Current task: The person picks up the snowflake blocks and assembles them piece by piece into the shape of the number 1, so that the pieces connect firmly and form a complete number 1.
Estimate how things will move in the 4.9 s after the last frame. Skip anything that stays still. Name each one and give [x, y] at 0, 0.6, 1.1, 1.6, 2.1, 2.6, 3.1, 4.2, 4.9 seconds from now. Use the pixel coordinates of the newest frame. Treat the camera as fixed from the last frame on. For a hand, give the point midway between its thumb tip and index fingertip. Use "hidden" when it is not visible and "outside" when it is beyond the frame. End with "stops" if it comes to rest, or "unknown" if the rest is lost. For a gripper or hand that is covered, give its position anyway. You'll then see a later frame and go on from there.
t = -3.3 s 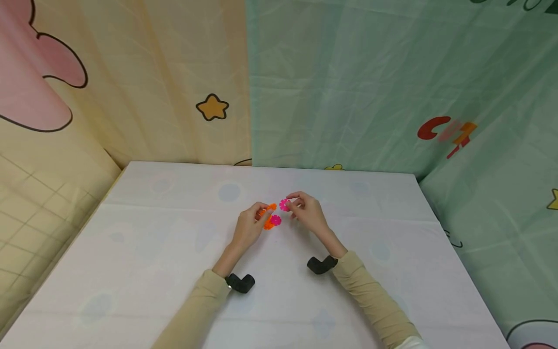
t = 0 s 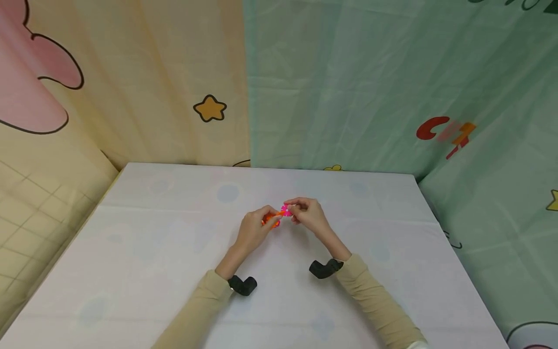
pink and orange snowflake block chain: [267, 221] [268, 222] [261, 219] [255, 216] [254, 213] [255, 211] [258, 211] [257, 213] [259, 216]
pink snowflake block: [286, 210] [283, 212] [276, 208] [268, 206] [266, 204] [266, 203] [268, 204] [271, 206] [273, 207]
pink snowflake block: [277, 223] [277, 223] [277, 223] [277, 223] [277, 223] [275, 222] [278, 216] [280, 199] [282, 201]
left hand: [277, 218] [278, 216] [271, 213] [264, 210] [263, 209] [263, 208] [265, 208] [268, 209] [271, 212]
right hand: [285, 207] [284, 208] [282, 207] [276, 215] [272, 221] [274, 222] [278, 214] [281, 196] [281, 197]

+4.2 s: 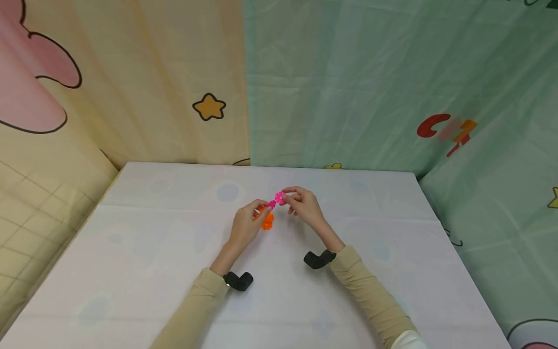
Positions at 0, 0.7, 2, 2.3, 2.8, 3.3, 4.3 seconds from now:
pink and orange snowflake block chain: [257, 212] [259, 215] [262, 215] [262, 217] [253, 216] [251, 225] [253, 226]
pink snowflake block: [271, 205] [273, 206] [271, 210] [270, 212] [262, 208] stops
pink snowflake block: [280, 198] [282, 200] [277, 205] [276, 207] [269, 203] stops
right hand: [281, 194] [281, 196] [278, 202] [279, 203] [275, 202] [271, 214] [273, 212]

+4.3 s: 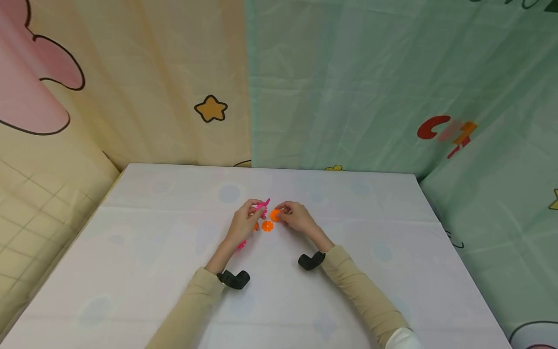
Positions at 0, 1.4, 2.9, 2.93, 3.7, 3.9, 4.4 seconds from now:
pink and orange snowflake block chain: [255, 227] [260, 223] [266, 222] [266, 222] [268, 221] [269, 221] [272, 218]
orange snowflake block: [276, 215] [280, 195] [282, 201] [282, 201] [285, 204] stops
left hand: [263, 207] [266, 206] [272, 210] [272, 210] [274, 212] stops
right hand: [274, 214] [279, 193] [281, 199] [281, 199] [284, 201] stops

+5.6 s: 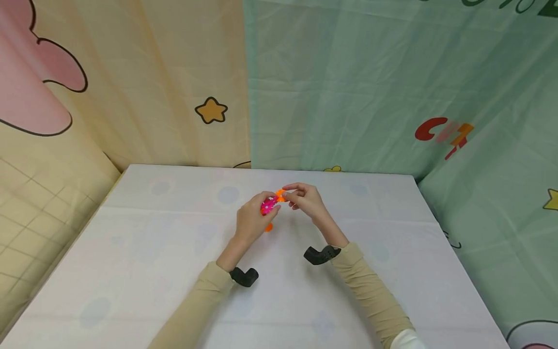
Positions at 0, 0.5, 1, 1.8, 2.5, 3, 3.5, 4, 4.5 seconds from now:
pink and orange snowflake block chain: [263, 212] [258, 212] [246, 235] [254, 232] [247, 235] [244, 240] hidden hidden hidden
pink snowflake block: [268, 206] [263, 204] [257, 203] [258, 201] [258, 200] hidden hidden hidden hidden
pink snowflake block: [274, 201] [270, 200] [263, 195] [261, 193] [265, 196] [267, 202] [269, 203] [272, 206] [274, 206]
orange snowflake block: [281, 195] [276, 196] [271, 188] [264, 184] [269, 187] [272, 195] [274, 196] [277, 199] [279, 199]
orange snowflake block: [269, 228] [269, 228] [269, 228] [266, 226] [272, 221] [283, 200] [285, 191] stops
left hand: [275, 202] [269, 201] [266, 196] [262, 192] [264, 193] [269, 198] [270, 200] [273, 203] [277, 203]
right hand: [281, 191] [283, 196] [270, 215] [264, 227] [271, 219] [283, 198] [285, 188] stops

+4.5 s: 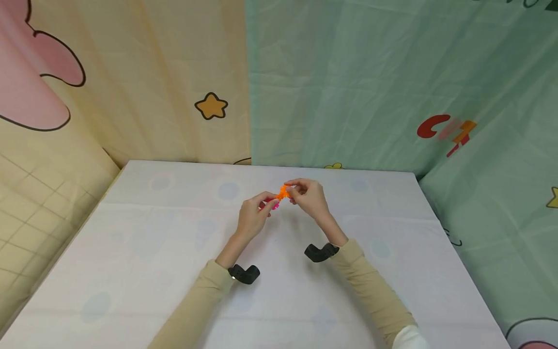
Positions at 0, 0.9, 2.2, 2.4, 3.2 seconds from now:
pink and orange snowflake block chain: hidden [262, 232] [272, 222] stops
pink snowflake block: [275, 204] [281, 199] [275, 190] [276, 192] [275, 198]
orange snowflake block: [280, 197] [286, 191] [276, 182] [276, 185] [276, 192]
orange snowflake block: [284, 191] [292, 184] [277, 175] [277, 179] [277, 186]
left hand: [277, 201] [276, 198] [269, 201] [269, 203] [268, 209]
right hand: [284, 187] [289, 182] [277, 198] [277, 201] [276, 205]

